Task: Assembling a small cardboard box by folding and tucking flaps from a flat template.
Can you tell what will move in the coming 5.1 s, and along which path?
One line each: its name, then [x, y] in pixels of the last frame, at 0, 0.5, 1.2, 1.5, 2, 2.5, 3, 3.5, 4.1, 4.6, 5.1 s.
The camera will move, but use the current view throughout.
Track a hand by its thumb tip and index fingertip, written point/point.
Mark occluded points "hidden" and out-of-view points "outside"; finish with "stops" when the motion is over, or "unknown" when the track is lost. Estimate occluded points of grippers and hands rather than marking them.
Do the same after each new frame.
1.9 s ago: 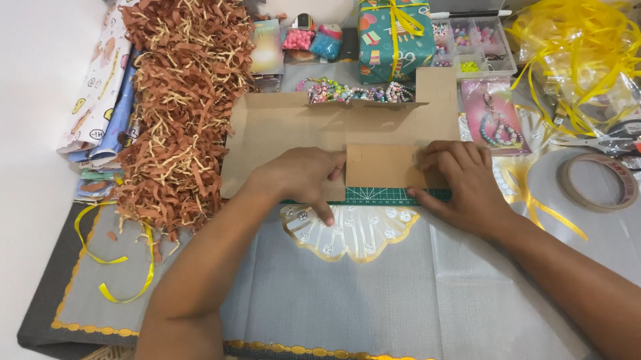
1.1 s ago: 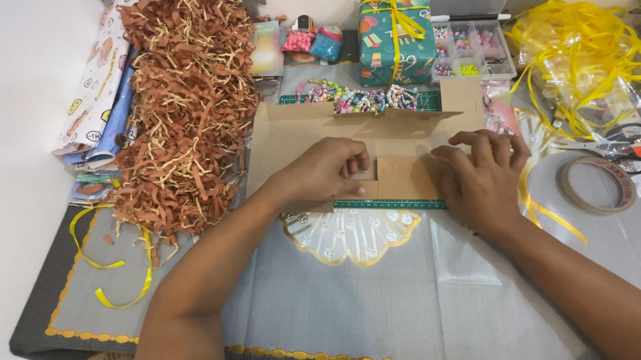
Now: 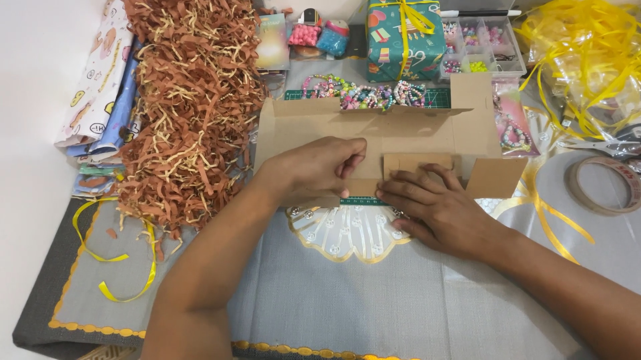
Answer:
left hand: [348, 191]/[353, 172] [344, 196]/[344, 146] [315, 195]/[317, 175] [313, 192]/[319, 163] [311, 198]/[317, 159] [292, 202]/[313, 158] [268, 201]/[302, 154] [268, 213]/[278, 164] [258, 182]/[262, 179] [256, 192]/[262, 177] [259, 198]/[253, 166]
right hand: [392, 224]/[378, 197] [374, 217]/[358, 196] [358, 209]/[352, 193] [351, 216]/[340, 197] [347, 212]/[330, 202] [330, 208]/[317, 196] [336, 210]/[318, 197] [330, 208]/[322, 199] [339, 213]/[323, 199] stops

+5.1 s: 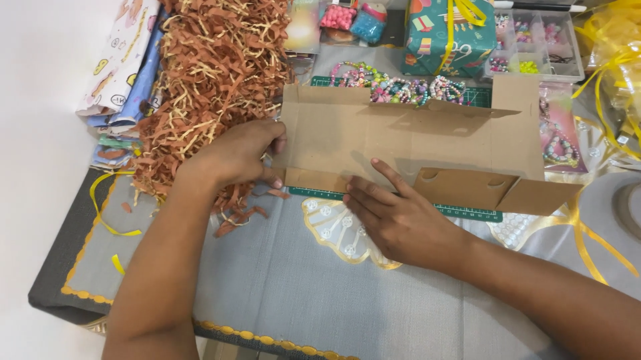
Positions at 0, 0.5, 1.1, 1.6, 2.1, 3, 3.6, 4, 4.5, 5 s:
brown cardboard box template: [411, 141] [412, 140] [411, 143] [414, 148] [407, 155] [419, 179] [442, 204] [416, 213] [388, 192] [392, 209]
left hand: [276, 189]/[273, 155] [290, 180]/[283, 159] [281, 188]/[286, 159] [338, 172]/[332, 158] [366, 234]/[362, 211] [325, 146]/[319, 92] [360, 211]/[355, 156] [370, 211]/[356, 123] [344, 170]/[349, 144] [337, 203]/[353, 181]
right hand: [360, 215]/[344, 197] [360, 219]/[345, 198] [364, 219]/[343, 198] [370, 225]/[350, 206] [487, 234]/[466, 164] [531, 111]/[513, 115] [514, 116]/[519, 109] [438, 193]/[378, 165] [513, 127]/[539, 79] [507, 138]/[502, 110]

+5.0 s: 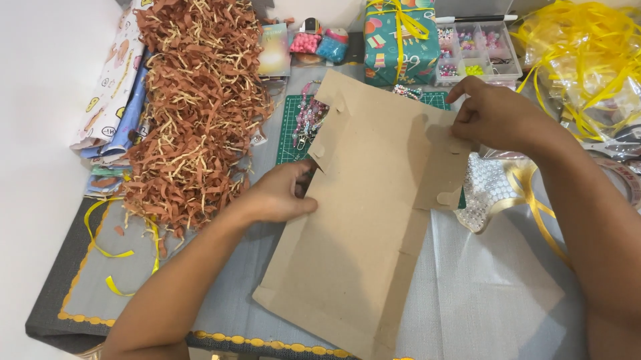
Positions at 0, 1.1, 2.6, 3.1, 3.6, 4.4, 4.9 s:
brown cardboard box template: [366, 205] [363, 218] [374, 120] [365, 126] [361, 117] [374, 94] [373, 95]
left hand: [313, 203]/[328, 182] [312, 224]/[330, 202] [291, 135]/[259, 105] [342, 264]/[363, 204] [349, 215]/[345, 213] [339, 181]/[341, 172] [344, 191]/[351, 188]
right hand: [458, 130]/[452, 106] [442, 156]/[449, 161] [436, 85]/[439, 79] [429, 94]/[455, 58] [368, 189]/[373, 169] [400, 173]/[397, 171] [400, 184]/[391, 183]

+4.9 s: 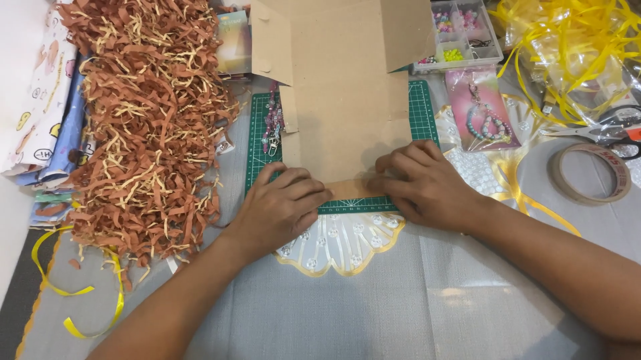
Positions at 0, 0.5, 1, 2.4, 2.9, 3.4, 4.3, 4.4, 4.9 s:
brown cardboard box template: [346, 92] [344, 94] [344, 96] [332, 117] [369, 173] [367, 187] [365, 181] [366, 181] [370, 177]
left hand: [321, 201]/[329, 197] [317, 220]/[315, 202] [288, 223]/[281, 227] [246, 105]/[216, 79] [251, 297]/[264, 282] [258, 215]/[236, 180] [261, 304]/[289, 264] [263, 298]/[281, 282] [250, 236]/[238, 249]
right hand: [382, 188]/[372, 188] [387, 190]/[377, 197] [451, 181]/[407, 194] [418, 193]/[418, 201] [516, 116]/[494, 106] [369, 300]/[350, 239] [372, 229]/[360, 221] [372, 228]/[362, 222] [383, 239]/[348, 241]

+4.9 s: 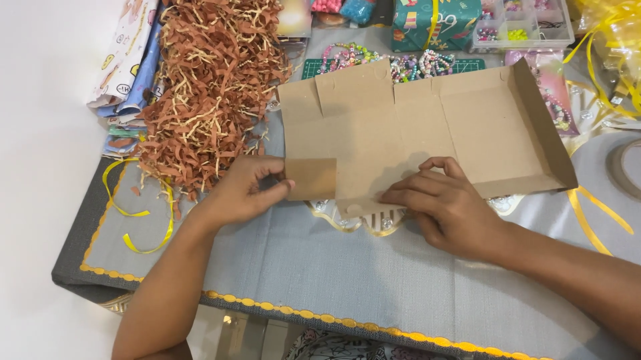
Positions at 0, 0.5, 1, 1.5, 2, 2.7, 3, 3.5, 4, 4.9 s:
brown cardboard box template: [413, 140] [434, 137] [426, 133] [419, 126] [406, 125] [393, 116] [391, 114] [387, 116] stops
left hand: [290, 184]/[277, 193] [366, 187]/[370, 187] [371, 194]/[365, 193] [373, 195]/[365, 195] [377, 190]/[368, 192] [404, 174]/[398, 170] [404, 173]/[409, 173] [409, 171]/[405, 174] [398, 177]/[391, 177] [402, 177]/[414, 173]
right hand: [416, 202]/[382, 199] [398, 202]/[405, 176] [465, 203]/[472, 186] [451, 172]/[451, 172] [418, 179]/[408, 175] [434, 183]/[418, 176] [430, 188]/[413, 173] [416, 174]/[416, 177] [417, 194]/[423, 198] [438, 200]/[430, 203]

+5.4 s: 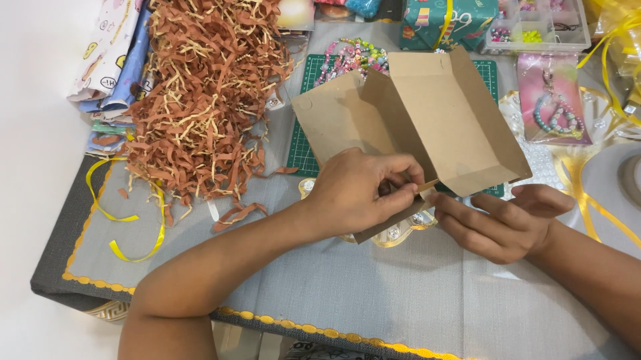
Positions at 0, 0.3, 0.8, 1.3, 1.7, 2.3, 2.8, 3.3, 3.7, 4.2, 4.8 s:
brown cardboard box template: [406, 125] [405, 126] [410, 130] [412, 128] [414, 128] [412, 133] [414, 135] [418, 141] stops
left hand: [415, 190]/[417, 186] [417, 195]/[416, 193] [414, 196]/[430, 193] [422, 206]/[417, 197] [419, 195]/[410, 186] [353, 228]/[358, 229] [375, 224]/[379, 228] [388, 231]/[393, 233] [385, 229]/[389, 233] [388, 231]/[402, 228] [389, 232]/[400, 229]
right hand: [463, 218]/[448, 213] [445, 202]/[444, 210] [441, 204]/[442, 213] [442, 195]/[439, 196] [471, 189]/[442, 190] [416, 220]/[401, 213] [401, 227]/[395, 224] [418, 243]/[415, 246] [415, 243]/[419, 248] [412, 237]/[425, 251] [428, 246]/[421, 249]

